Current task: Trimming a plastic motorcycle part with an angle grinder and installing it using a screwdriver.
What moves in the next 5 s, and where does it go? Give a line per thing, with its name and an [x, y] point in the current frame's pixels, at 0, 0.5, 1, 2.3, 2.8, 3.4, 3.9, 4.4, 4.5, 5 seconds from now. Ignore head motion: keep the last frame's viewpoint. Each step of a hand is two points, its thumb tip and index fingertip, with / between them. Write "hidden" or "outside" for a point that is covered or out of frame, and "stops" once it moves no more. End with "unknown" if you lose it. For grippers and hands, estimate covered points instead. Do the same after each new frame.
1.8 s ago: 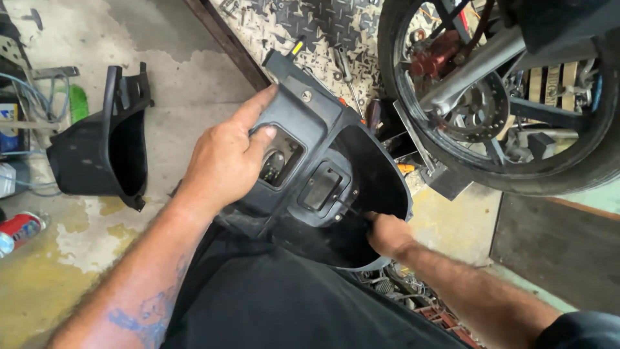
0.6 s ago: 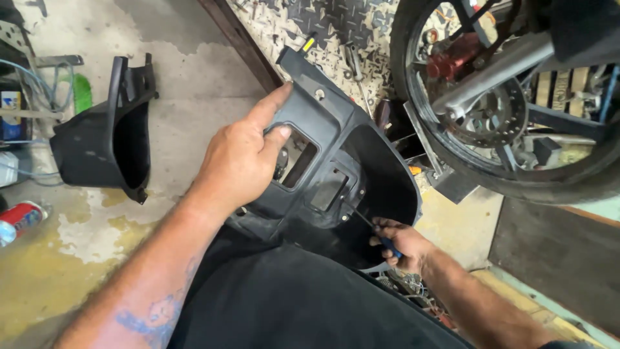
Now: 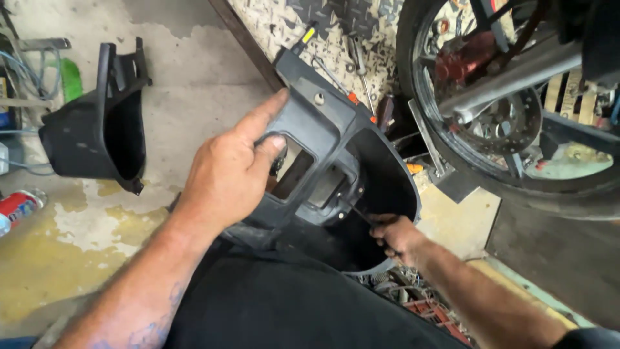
dusty black plastic under-seat storage bin: [318, 176] [307, 190] [301, 191] [330, 203] [342, 199] [347, 198] [346, 195] stops
blue-handled screwdriver: [370, 223] [367, 215] [365, 215] [387, 226] [386, 225] [390, 232] [386, 235] stops
left hand: [278, 144]/[286, 94] [274, 145]/[282, 95] [268, 145]/[279, 92] [278, 135]/[285, 85] [285, 131]/[291, 82] [287, 127]/[293, 78] [287, 127]/[294, 79] [278, 118]/[283, 74] [280, 119]/[286, 75] [284, 120]/[291, 78]
right hand: [374, 234]/[368, 218] [379, 231]/[369, 226] [374, 230]/[369, 218] [393, 221]/[405, 221] [388, 225]/[395, 228] [388, 233]/[399, 229] [383, 250]/[391, 229] [383, 237]/[391, 233] [383, 247]/[385, 233] [382, 238]/[392, 233]

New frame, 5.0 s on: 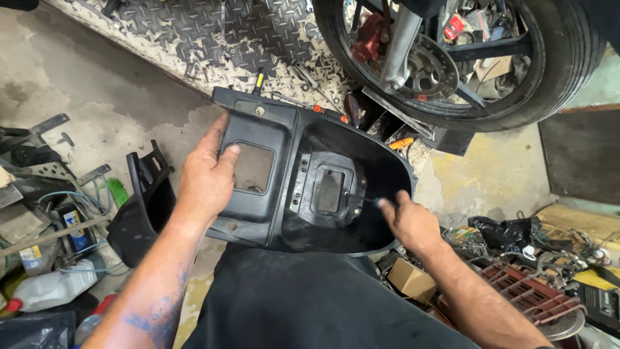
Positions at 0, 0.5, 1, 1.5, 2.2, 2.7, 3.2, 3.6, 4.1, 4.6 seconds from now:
dusty black plastic under-seat storage bin: [308, 180] [310, 180] [310, 180] [306, 184] [310, 181] [304, 178] [296, 175] stops
blue-handled screwdriver: [377, 203] [378, 202] [380, 203] [484, 227] [433, 207] [408, 197] stops
left hand: [237, 148]/[231, 119] [235, 147]/[229, 118] [234, 148]/[226, 119] [229, 154]/[213, 123] [230, 155]/[215, 126] [221, 152]/[212, 127] [223, 146]/[215, 120] stops
right hand: [380, 210]/[390, 203] [383, 221]/[380, 202] [382, 212]/[391, 202] [477, 249]/[488, 237] [407, 178]/[412, 166] [344, 198]/[351, 193] [338, 197]/[348, 195] [333, 202]/[343, 190] [345, 187]/[347, 179] [338, 190]/[350, 185]

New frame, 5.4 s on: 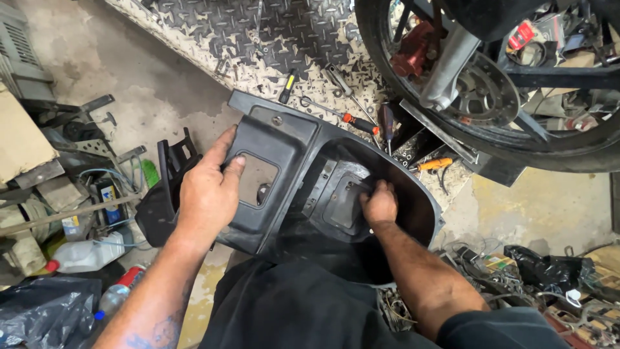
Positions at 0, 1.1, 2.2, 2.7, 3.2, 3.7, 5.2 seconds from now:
dusty black plastic under-seat storage bin: [310, 192] [304, 212] [82, 316] [98, 326] outside [95, 344] outside
small black plastic cover plate: [346, 204] [396, 250] [339, 123] [311, 135] stops
left hand: [239, 160]/[234, 130] [243, 205]/[257, 196] outside outside outside outside outside
right hand: [364, 192]/[376, 186] [424, 250]/[431, 245] [353, 135]/[358, 130] [294, 179]/[296, 170] [190, 202]/[188, 195] [193, 205]/[194, 198] [268, 156]/[273, 155]

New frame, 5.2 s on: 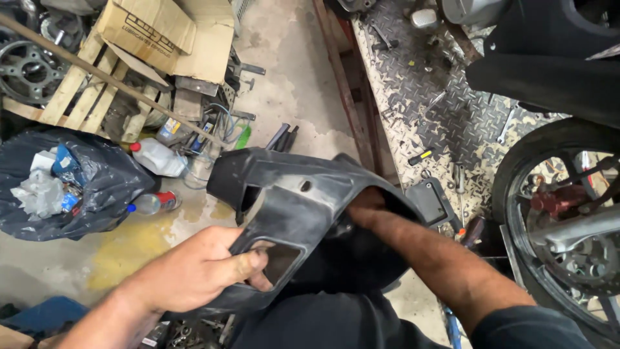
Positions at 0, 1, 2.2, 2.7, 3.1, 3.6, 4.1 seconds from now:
dusty black plastic under-seat storage bin: [310, 233] [278, 233] [156, 271] [125, 244] [146, 231] [161, 218] [171, 227]
left hand: [267, 255]/[266, 279] [226, 241]/[234, 263] [130, 279]/[139, 285] [123, 259]/[127, 260] [143, 248]/[148, 246] [164, 243]/[156, 233] [178, 256]/[178, 253]
right hand: [375, 192]/[375, 194] [351, 236]/[356, 243] unknown

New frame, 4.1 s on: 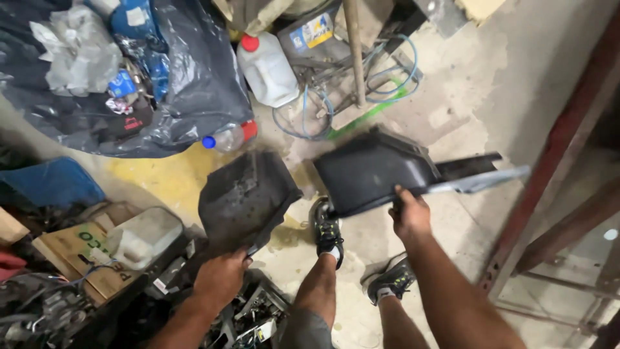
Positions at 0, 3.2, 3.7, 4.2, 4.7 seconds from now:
dusty black plastic under-seat storage bin: [247, 202] [343, 177] stops
glossy black plastic under-seat storage bin: [383, 174] outside hidden hidden hidden
left hand: [249, 264]/[247, 254] [414, 292]/[388, 241] unknown
right hand: [397, 186]/[402, 187] outside unknown

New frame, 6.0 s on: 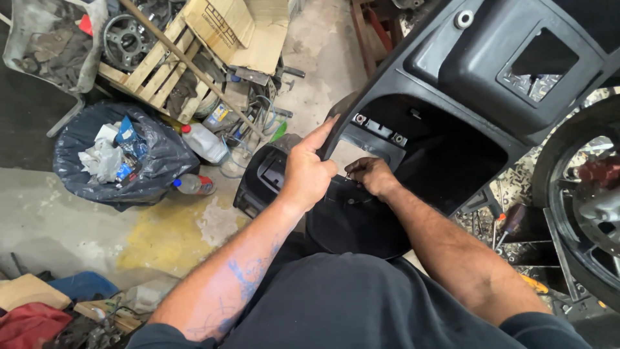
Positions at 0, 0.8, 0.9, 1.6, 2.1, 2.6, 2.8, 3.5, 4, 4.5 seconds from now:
glossy black plastic under-seat storage bin: [431, 141] [439, 131] [443, 131] [453, 130] [474, 134] [474, 138] [469, 138] [484, 136] [479, 140] [465, 139]
left hand: [334, 166]/[341, 119] [339, 160]/[348, 112] [342, 158]/[351, 111] [353, 157]/[368, 108] [364, 158]/[382, 107] [365, 160]/[385, 112] [364, 161]/[381, 114] [369, 160]/[390, 109] [367, 160]/[386, 113] [363, 161]/[375, 117]
right hand: [349, 176]/[347, 170] [348, 173]/[350, 166] [350, 171]/[351, 166] [354, 173]/[353, 171] [364, 169]/[362, 164] [366, 176]/[363, 174] [360, 179]/[360, 179] [369, 171]/[366, 165] [370, 180]/[363, 180] [368, 188]/[359, 185]

